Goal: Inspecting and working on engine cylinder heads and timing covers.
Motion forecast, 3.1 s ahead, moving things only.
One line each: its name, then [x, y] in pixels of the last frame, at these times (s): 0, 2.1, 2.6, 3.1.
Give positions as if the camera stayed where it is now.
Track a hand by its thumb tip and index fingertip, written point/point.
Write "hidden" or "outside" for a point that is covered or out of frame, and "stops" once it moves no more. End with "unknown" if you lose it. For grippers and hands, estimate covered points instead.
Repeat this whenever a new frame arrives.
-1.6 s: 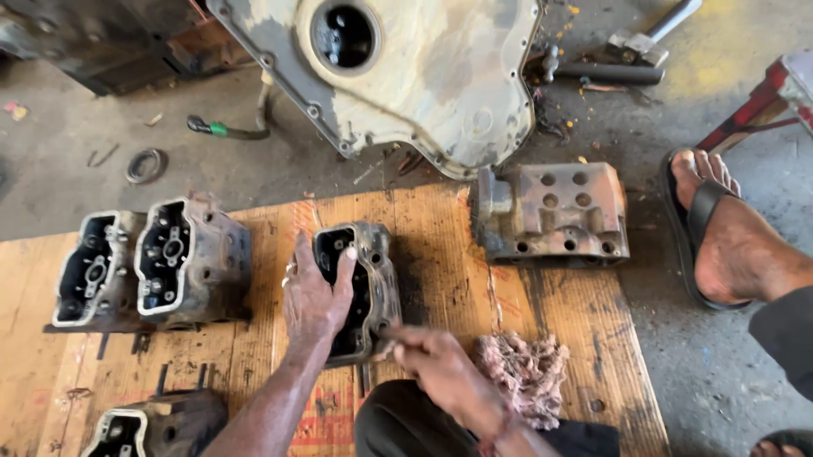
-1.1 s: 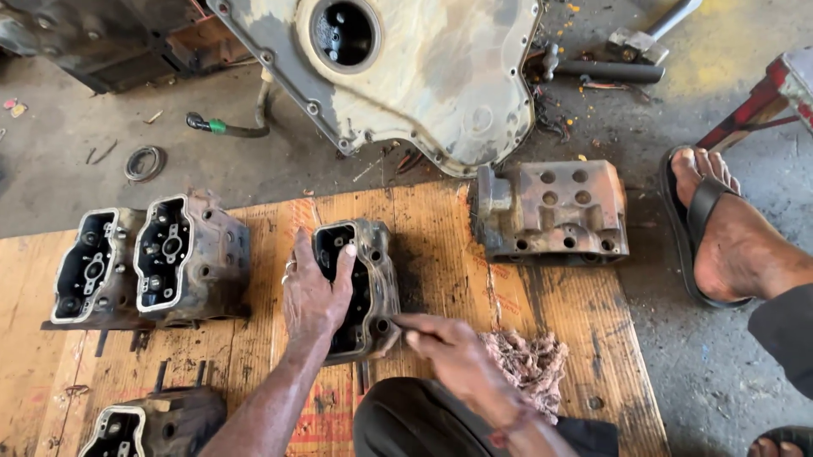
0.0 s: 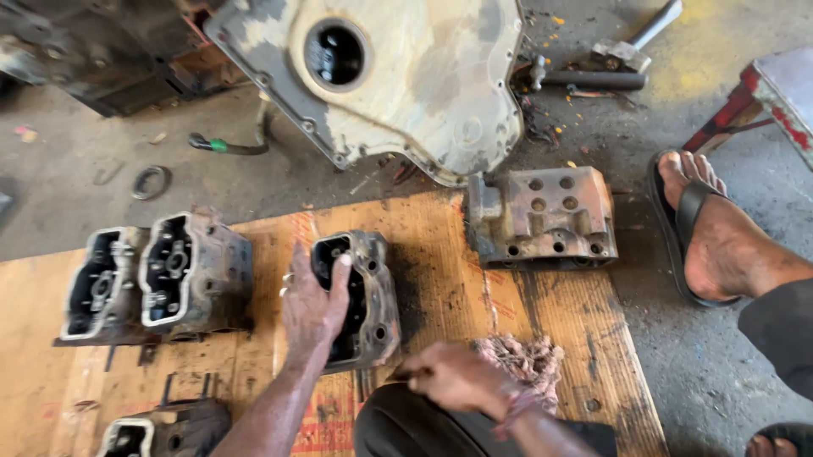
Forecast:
thin metal scraper blade: [399, 373] hidden hidden [675, 389]
left hand: [347, 259]/[291, 240] outside unknown

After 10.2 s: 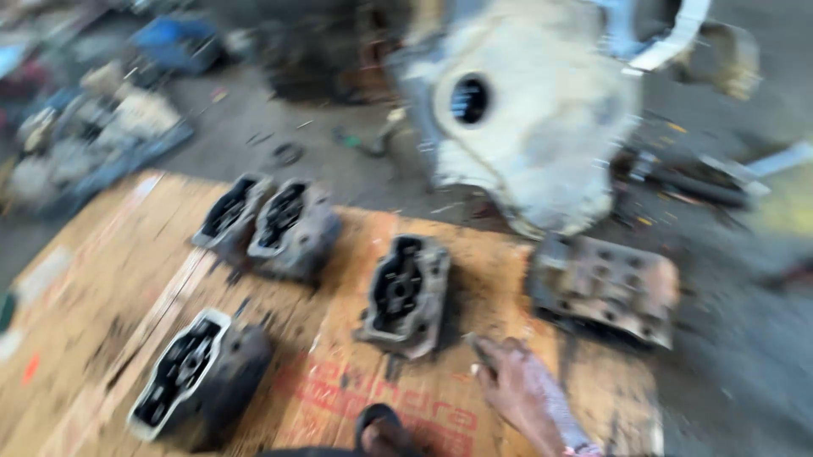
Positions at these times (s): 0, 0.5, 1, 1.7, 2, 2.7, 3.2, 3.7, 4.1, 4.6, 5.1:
thin metal scraper blade: [478, 348] [508, 371] [462, 405] [416, 355] [412, 364] [423, 356] [428, 359] [432, 349] [418, 366] [420, 369] [421, 362]
right hand: [481, 368]/[480, 337] [505, 394]/[504, 366] [466, 425]/[471, 401] [421, 374]/[420, 354] [420, 384]/[415, 367] [432, 371]/[424, 352] [439, 370]/[428, 351] [437, 366]/[427, 351] [431, 376]/[420, 363] stops

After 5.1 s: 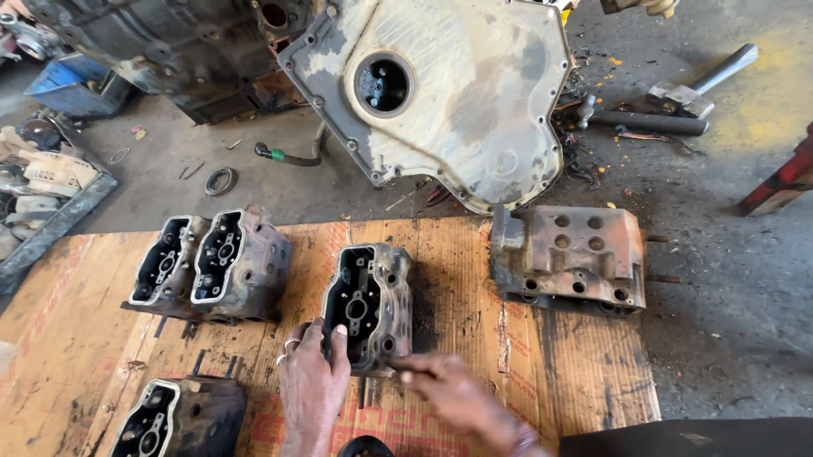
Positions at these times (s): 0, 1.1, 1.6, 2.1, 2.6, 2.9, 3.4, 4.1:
thin metal scraper blade: [391, 363] [412, 355] [415, 351] [418, 337] [415, 354] [410, 314] [404, 315] [421, 296]
right hand: [405, 376]/[395, 364] [417, 366]/[408, 359] [422, 370]/[411, 365] [419, 354]/[415, 352] [431, 377]/[413, 362] [425, 334]/[413, 305] [413, 329]/[408, 317] [423, 313]/[423, 296]

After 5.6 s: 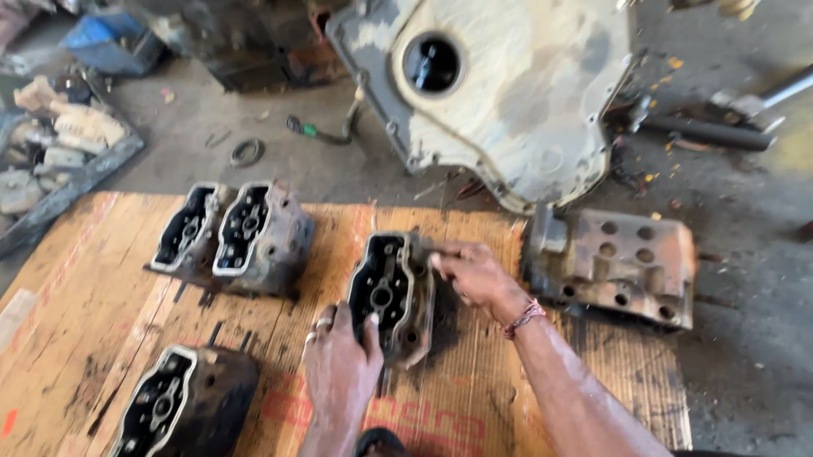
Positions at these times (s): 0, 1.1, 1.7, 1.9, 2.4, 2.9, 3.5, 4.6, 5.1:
left hand: [370, 319]/[344, 309] [382, 300]/[338, 276] stops
right hand: [436, 265]/[428, 256] [448, 252]/[431, 244] [431, 263]/[422, 253] [434, 251]/[427, 246] [443, 265]/[429, 248] [456, 265]/[429, 253] [450, 266]/[425, 248] [450, 255]/[434, 249] [439, 261]/[427, 252]

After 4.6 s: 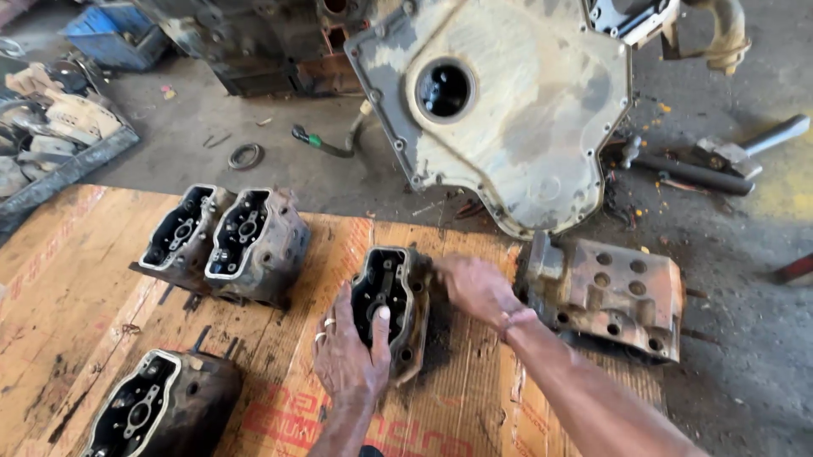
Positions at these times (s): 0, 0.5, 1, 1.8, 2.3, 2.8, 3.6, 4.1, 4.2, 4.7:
right hand: [453, 272]/[436, 265] [442, 278]/[430, 267] [441, 273]/[426, 266] [453, 266]/[437, 253] [445, 275]/[442, 279] [446, 283]/[439, 279] [443, 269]/[438, 256] [447, 262]/[454, 273] [436, 262]/[453, 271] [427, 256]/[440, 272]

